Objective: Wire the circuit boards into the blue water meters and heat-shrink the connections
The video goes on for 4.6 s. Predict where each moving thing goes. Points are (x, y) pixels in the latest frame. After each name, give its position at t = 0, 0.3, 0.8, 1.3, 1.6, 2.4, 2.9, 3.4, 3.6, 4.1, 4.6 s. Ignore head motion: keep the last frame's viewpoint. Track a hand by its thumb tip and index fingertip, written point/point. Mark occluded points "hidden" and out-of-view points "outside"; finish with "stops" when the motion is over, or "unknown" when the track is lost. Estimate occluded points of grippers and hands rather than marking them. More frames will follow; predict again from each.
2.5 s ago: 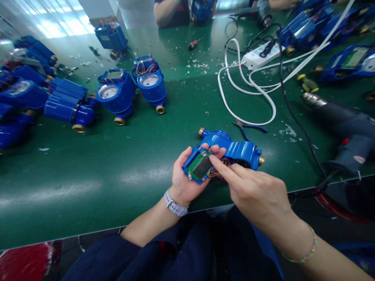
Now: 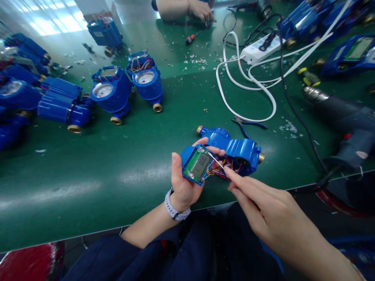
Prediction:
LCD circuit board in blue holder: (197, 165) (195, 165) (198, 164) (195, 166) (195, 166) (198, 164) (198, 161) (189, 168) (197, 185) (204, 190) (226, 207)
green-handled screwdriver: (231, 173) (229, 174) (235, 176) (228, 175) (228, 172) (238, 167) (256, 159) (242, 186) (234, 203) (236, 202) (249, 205)
open blue water meter with loose wires: (231, 151) (231, 151) (231, 151) (231, 151) (231, 151) (232, 153) (232, 154) (231, 156) (229, 159) (229, 158) (235, 159)
left hand: (173, 148)/(207, 141) (173, 148)/(207, 149) (174, 147)/(209, 146) (173, 151)/(207, 148) (176, 148)/(206, 148) (182, 143)/(213, 151) (177, 137)/(214, 141) (178, 151)/(194, 148) (190, 175)/(197, 172) (190, 172)/(201, 168) (218, 180)/(236, 188)
right hand: (237, 191)/(223, 169) (234, 187)/(220, 169) (245, 191)/(229, 172) (245, 192)/(224, 172) (238, 185)/(222, 168) (264, 179)/(234, 165) (262, 175)/(244, 156) (241, 190)/(233, 192) (231, 207)/(229, 209) (227, 203)/(228, 201) (237, 206)/(231, 200)

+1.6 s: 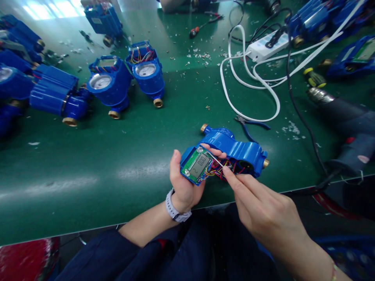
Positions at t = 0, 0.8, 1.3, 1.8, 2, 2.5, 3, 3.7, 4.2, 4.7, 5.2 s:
LCD circuit board in blue holder: (196, 165) (199, 163) (199, 160) (190, 167) (197, 184) (204, 190) (226, 208) (223, 201) (222, 202) stops
green-handled screwdriver: (230, 173) (241, 168) (261, 160) (245, 188) (235, 204) (236, 203) (251, 207) (232, 231) (226, 229) (224, 232) hidden
open blue water meter with loose wires: (235, 152) (235, 154) (235, 154) (234, 157) (232, 159) (231, 158) (238, 159) (231, 157) stops
left hand: (176, 146)/(209, 147) (184, 140)/(215, 150) (178, 134)/(217, 140) (179, 149)/(196, 146) (190, 174)/(198, 171) (191, 171)/(202, 167) (220, 181)/(237, 189) (214, 170)/(236, 190) (208, 173)/(233, 188) (208, 179)/(227, 188) (209, 179)/(228, 190)
right hand: (240, 186)/(224, 168) (268, 182)/(237, 165) (267, 178)/(248, 157) (245, 193)/(236, 194) (232, 209)/(229, 210) (227, 205)/(228, 202) (238, 208)/(232, 202) (250, 251)/(227, 227) (249, 258)/(218, 225) (250, 265)/(217, 226) unknown

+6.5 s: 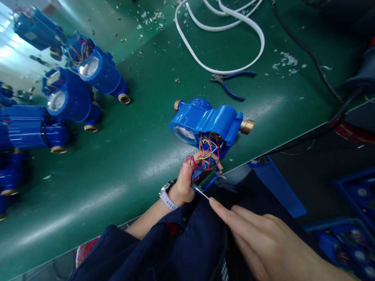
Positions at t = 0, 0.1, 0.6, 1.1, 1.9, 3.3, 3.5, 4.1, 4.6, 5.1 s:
LCD circuit board in blue holder: (205, 176) (206, 177) (205, 176) (201, 172) (200, 173) (200, 169) (197, 166) (197, 163) (196, 165) (193, 162)
green-handled screwdriver: (216, 205) (217, 205) (215, 201) (216, 200) hidden hidden hidden (207, 198) hidden hidden
left hand: (184, 162)/(216, 159) (186, 162)/(217, 159) (186, 161)/(215, 157) (179, 151)/(208, 152) (179, 151)/(208, 152) (176, 150)/(205, 149) (172, 149)/(202, 148) (169, 152)/(200, 146) (174, 159)/(196, 145) (165, 160)/(188, 143)
right hand: (248, 228)/(210, 201) (248, 228)/(210, 202) (242, 220)/(209, 201) (225, 206)/(202, 182) (219, 192)/(197, 172) (217, 201)/(192, 178) (211, 199)/(190, 177) (206, 195)/(187, 176) (228, 203)/(196, 181) (211, 192)/(191, 172)

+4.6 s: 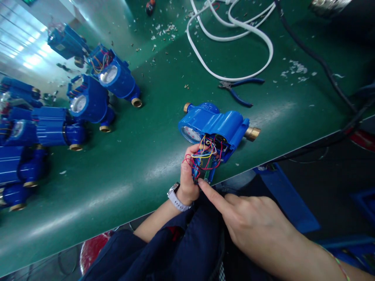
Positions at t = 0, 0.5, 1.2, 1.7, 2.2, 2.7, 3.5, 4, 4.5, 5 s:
LCD circuit board in blue holder: (203, 167) (200, 164) (199, 168) (202, 172) (201, 178) (201, 181) (198, 129) (196, 136) (186, 140) (188, 142)
green-handled screwdriver: hidden hidden (238, 204) (235, 213) (251, 205) (206, 156) (260, 137) (252, 150) (280, 183) hidden
open blue water meter with loose wires: (214, 130) (213, 131) (212, 131) (213, 131) (214, 132) (210, 130) (221, 128) (225, 124) stops
left hand: (182, 160)/(204, 148) (173, 161)/(196, 146) (171, 151)/(205, 148) (174, 144)/(216, 151) (177, 142)/(221, 157) (182, 141)/(237, 175) (145, 165)/(205, 135) (155, 134)/(202, 124) (172, 126)/(183, 114) (172, 129)/(189, 113)
right hand: (233, 207)/(201, 183) (217, 195)/(197, 175) (238, 204)/(235, 204) (229, 216)/(218, 209) (238, 212)/(237, 215) (200, 165)/(174, 149) (224, 133)/(247, 149) (222, 147)/(243, 167) (261, 161)/(235, 161) unknown

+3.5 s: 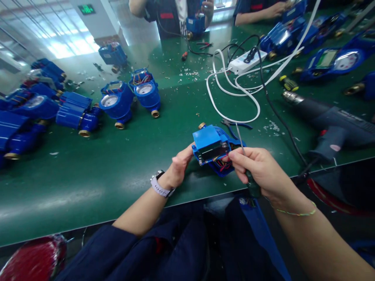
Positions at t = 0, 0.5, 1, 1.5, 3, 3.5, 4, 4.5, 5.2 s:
LCD circuit board in blue holder: (210, 145) (204, 150) (193, 152) (193, 154) (193, 156) (193, 154) (193, 157) (191, 154) (190, 155)
green-handled screwdriver: (246, 160) (240, 167) (253, 190) hidden (212, 175) (226, 154) (214, 172) (229, 176) (228, 159)
left hand: (173, 158)/(211, 151) (180, 141)/(209, 144) (184, 139)/(197, 134) (183, 142)/(199, 134) (182, 142)/(199, 136) (185, 142)/(200, 136) (184, 143)/(197, 140) (174, 138)/(197, 137) (183, 142)/(196, 139)
right hand: (226, 152)/(237, 167) (222, 161)/(232, 179) (245, 174)/(228, 174) unknown

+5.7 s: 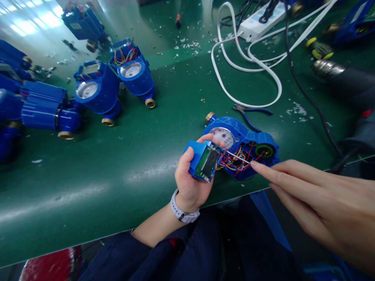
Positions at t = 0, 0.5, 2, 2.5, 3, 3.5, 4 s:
green-handled screwdriver: (258, 167) (256, 168) (245, 167) (246, 166) (254, 165) (244, 161) (254, 174)
left hand: (191, 144)/(209, 138) (190, 143)/(209, 138) (192, 148)/(210, 143) (194, 148)/(211, 142) (197, 147)/(216, 143) (195, 147)/(212, 144) (190, 146)/(206, 142)
right hand: (279, 187)/(252, 162) (279, 188)/(252, 165) (284, 182)/(243, 166) (283, 181)/(243, 168) (237, 167)/(244, 160) (235, 163)/(234, 168) (247, 178)/(240, 161)

